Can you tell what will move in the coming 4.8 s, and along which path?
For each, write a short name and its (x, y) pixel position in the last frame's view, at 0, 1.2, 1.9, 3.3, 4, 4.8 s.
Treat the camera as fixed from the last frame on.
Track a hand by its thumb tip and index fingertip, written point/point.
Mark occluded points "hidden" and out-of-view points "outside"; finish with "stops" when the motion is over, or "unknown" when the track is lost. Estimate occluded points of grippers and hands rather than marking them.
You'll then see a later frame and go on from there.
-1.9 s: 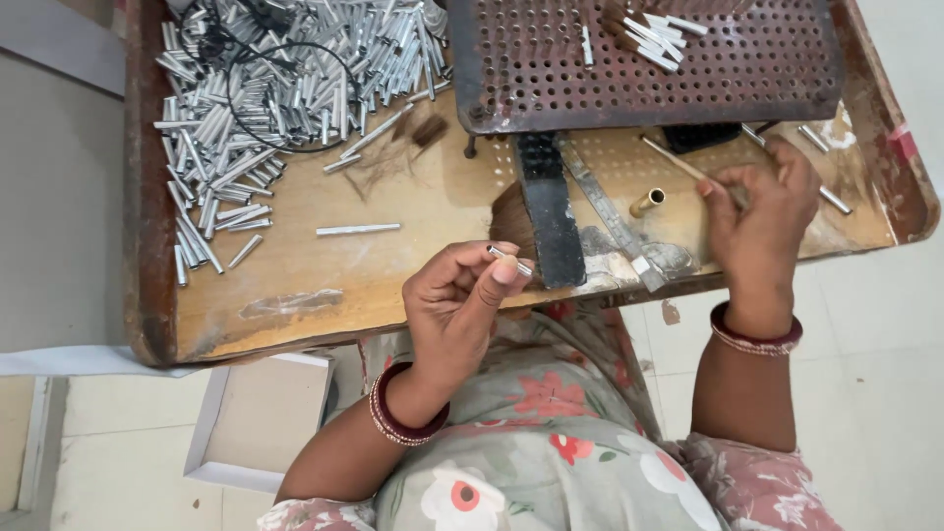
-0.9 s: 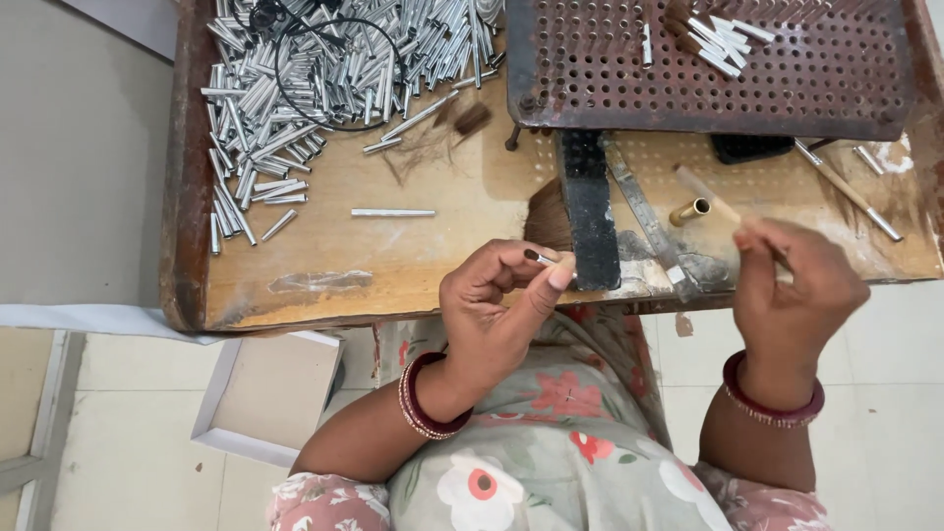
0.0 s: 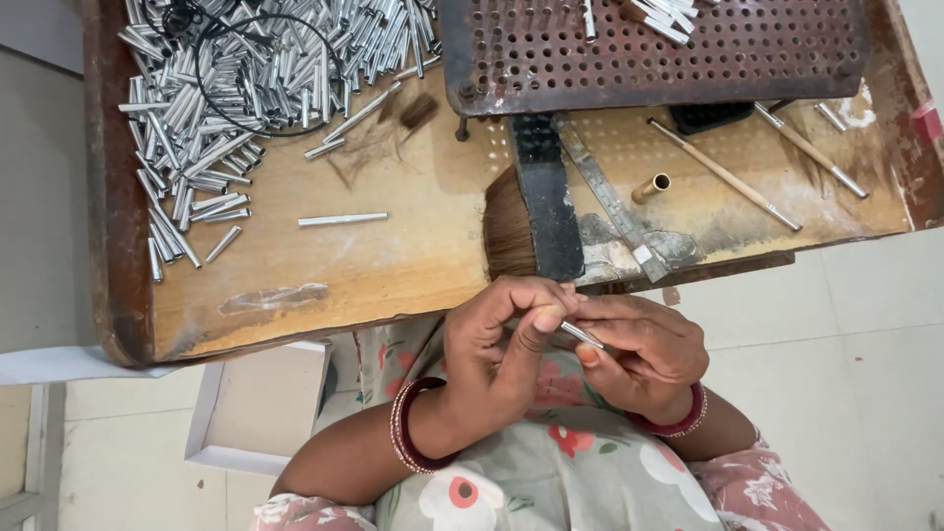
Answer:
silver ferrule with bristles: (581, 335) (676, 294) (664, 295) hidden hidden hidden
small tuft of brown bristles: hidden hidden hidden hidden (517, 271) (581, 301)
left hand: (552, 313)/(557, 311) (619, 354)/(610, 330) (623, 336)/(618, 315) (483, 315)/(442, 214) (513, 289)/(507, 263) (579, 298)/(571, 306)
right hand: (582, 347)/(590, 324) (686, 306)/(689, 298) (671, 311)/(680, 303) (545, 298)/(557, 281) (528, 265)/(544, 262) (583, 307)/(605, 294)

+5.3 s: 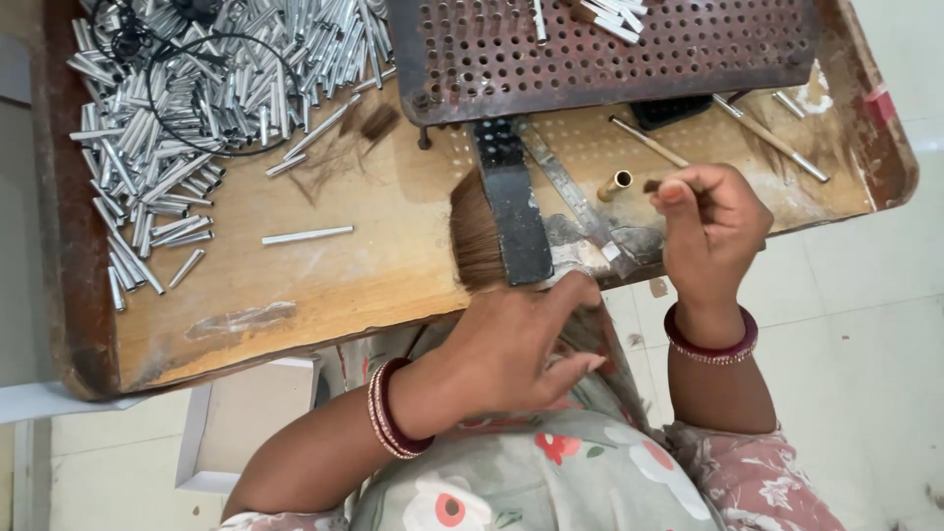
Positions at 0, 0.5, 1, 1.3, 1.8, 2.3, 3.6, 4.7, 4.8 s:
small tuft of brown bristles: (655, 186) (642, 192) (634, 174) (632, 186) (629, 190) (621, 185) (621, 276) (612, 255) (595, 262)
left hand: (589, 335)/(581, 286) (613, 217)/(645, 116) (583, 219)/(578, 137) (469, 235)/(450, 230) (453, 227)/(437, 215) (453, 229)/(436, 216) (593, 270)/(590, 280) (234, 245)/(221, 236) (325, 249)/(321, 234)
right hand: (683, 188)/(681, 191) (649, 184)/(659, 184) (618, 222)/(682, 136) (606, 197)/(631, 186) (599, 201)/(624, 189) (592, 203)/(622, 196) (635, 294)/(625, 257) (622, 258)/(635, 248) (609, 263)/(620, 252)

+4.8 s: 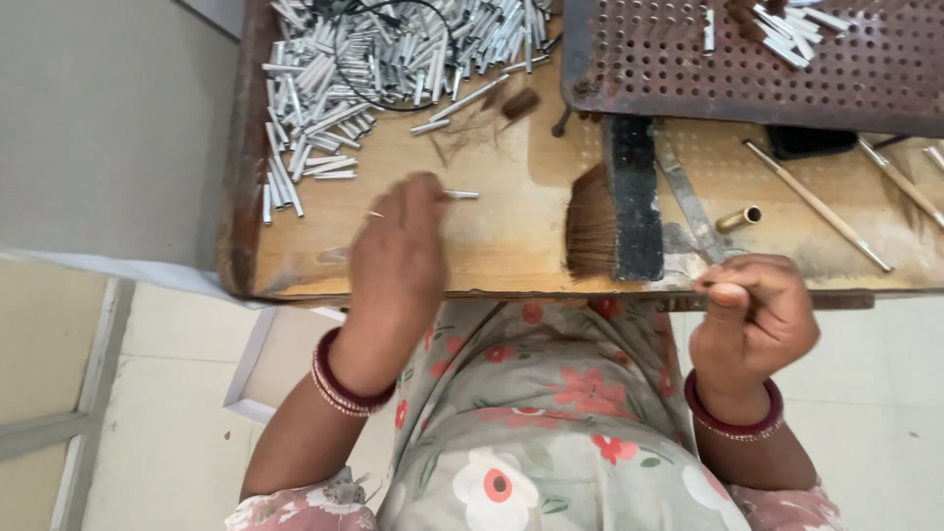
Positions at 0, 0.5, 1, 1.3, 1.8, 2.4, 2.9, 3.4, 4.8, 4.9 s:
wooden rod with metal tips: (817, 205) (817, 205) (817, 205) (817, 205) (817, 205) (817, 205) (700, 309) (712, 299) (822, 206) (822, 206)
silver ferrule: hidden (679, 304) (684, 308) (677, 310) (676, 315) (663, 299) (594, 232) (591, 253) (653, 333) (666, 330)
small tuft of brown bristles: (704, 285) (686, 308) (682, 315) hidden hidden hidden hidden hidden hidden hidden
left hand: (442, 215)/(442, 201) (641, 309)/(659, 288) (636, 313)/(659, 293) (628, 316)/(651, 296) (652, 322)/(659, 303) (640, 309)/(649, 291) (581, 245)/(584, 231) (591, 262)/(587, 262) (624, 303)/(628, 309) (637, 313)/(642, 314)
right hand: (724, 288)/(730, 282) (724, 313)/(704, 299) (695, 316)/(699, 304) (662, 332)/(684, 304) (687, 395)/(708, 287) (706, 296)/(715, 277) (711, 309)/(734, 307) (717, 280)/(734, 276) (654, 351)/(663, 334) (653, 345)/(661, 331)

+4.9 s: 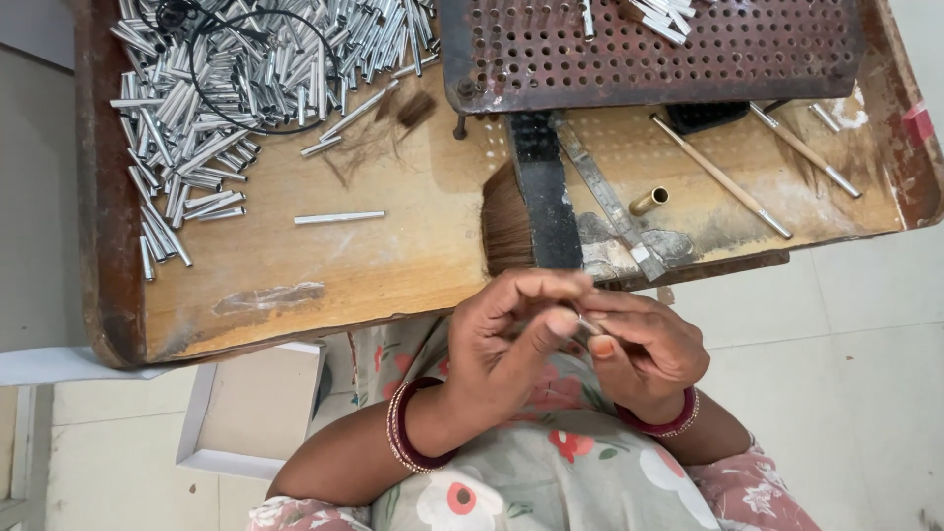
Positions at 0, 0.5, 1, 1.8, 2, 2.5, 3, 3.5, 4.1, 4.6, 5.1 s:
silver ferrule: (588, 327) (610, 332) (667, 300) (664, 291) (667, 305) (616, 314) hidden hidden hidden hidden hidden
small tuft of brown bristles: hidden hidden hidden hidden hidden hidden hidden hidden (516, 266) (547, 302) (606, 309)
left hand: (563, 312)/(569, 311) (608, 345)/(609, 337) (615, 361)/(611, 326) (615, 351)/(604, 327) (634, 332)/(632, 316) (604, 316)/(618, 299) (528, 300)/(529, 217) (486, 312)/(452, 206) (513, 289)/(507, 262) (540, 304)/(528, 291) (590, 305)/(584, 315)
right hand: (587, 339)/(595, 322) (600, 365)/(621, 342) (681, 310)/(678, 297) (676, 305)/(674, 290) (666, 315)/(688, 311) (616, 338)/(624, 311) (671, 130)/(688, 115) (560, 287)/(572, 267) (528, 264)/(542, 262) (588, 306)/(600, 293) (596, 318)/(605, 297)

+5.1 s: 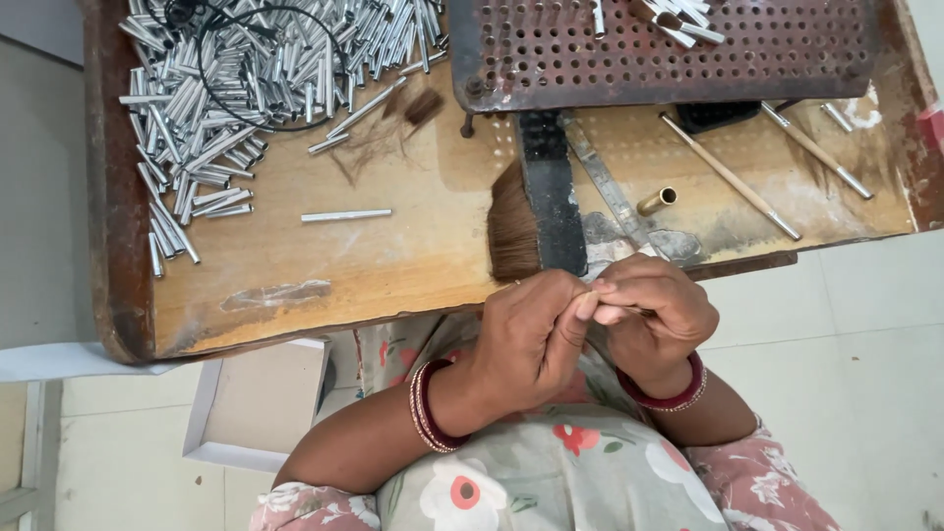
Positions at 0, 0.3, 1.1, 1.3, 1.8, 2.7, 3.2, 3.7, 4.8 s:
short brass tube: (656, 202) (656, 202) (656, 202) (656, 202) (671, 194) (672, 188) (658, 193) stops
small tuft of brown bristles: (605, 299) (686, 192) (680, 187) (678, 186) (675, 190) (679, 182) (686, 212) (646, 274) (675, 258)
left hand: (589, 296)/(583, 306) (637, 344)/(632, 281) (666, 234)/(704, 107) (656, 225)/(665, 153) (500, 220)/(494, 228) (500, 230)/(482, 213) (587, 257)/(578, 219) (630, 269)/(628, 277) (233, 195)/(227, 181)
right hand: (595, 309)/(604, 288) (706, 194)/(701, 201) (645, 264)/(695, 174) (662, 212)/(722, 148) (645, 205)/(672, 192) (655, 196)/(683, 172) (696, 208)/(698, 208) (680, 282)/(664, 273) (693, 257)/(701, 245)

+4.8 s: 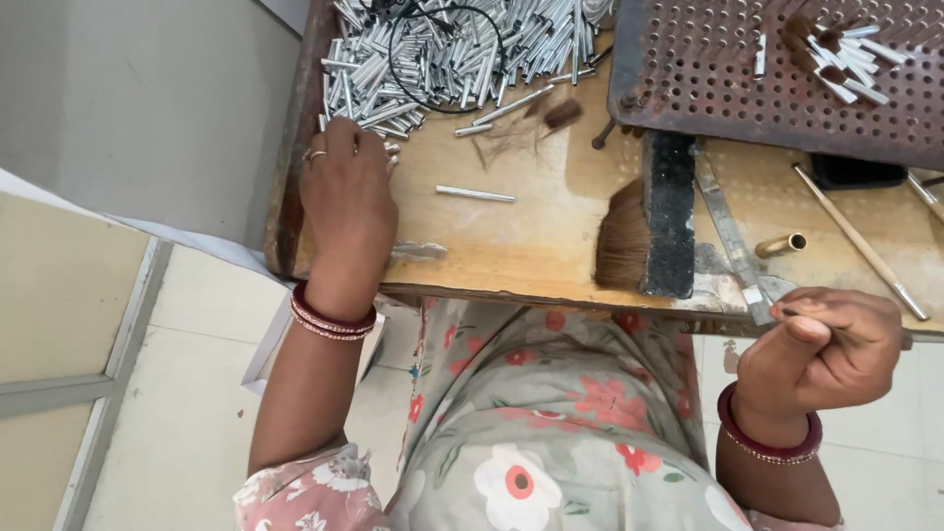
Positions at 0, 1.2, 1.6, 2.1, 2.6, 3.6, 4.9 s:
wooden rod with metal tips: (860, 242) (860, 242) (860, 242) (860, 242) (860, 242) (799, 283) (865, 244)
silver ferrule: hidden (705, 334) (697, 329) (703, 339) (643, 283) (623, 263) (684, 345)
small tuft of brown bristles: (782, 311) (729, 343) (734, 339) hidden hidden hidden hidden
left hand: (375, 161)/(374, 148) (664, 332)/(698, 313) (675, 327)/(685, 313) (687, 342)/(695, 322) (653, 304)/(658, 286) (629, 278)/(628, 276) (681, 349)/(678, 340)
right hand: (806, 313)/(812, 306) (720, 341)/(740, 333) (722, 380)/(749, 319) (718, 439)/(761, 315) (813, 248)/(832, 233) (799, 278)/(806, 276) (667, 361)/(686, 352)

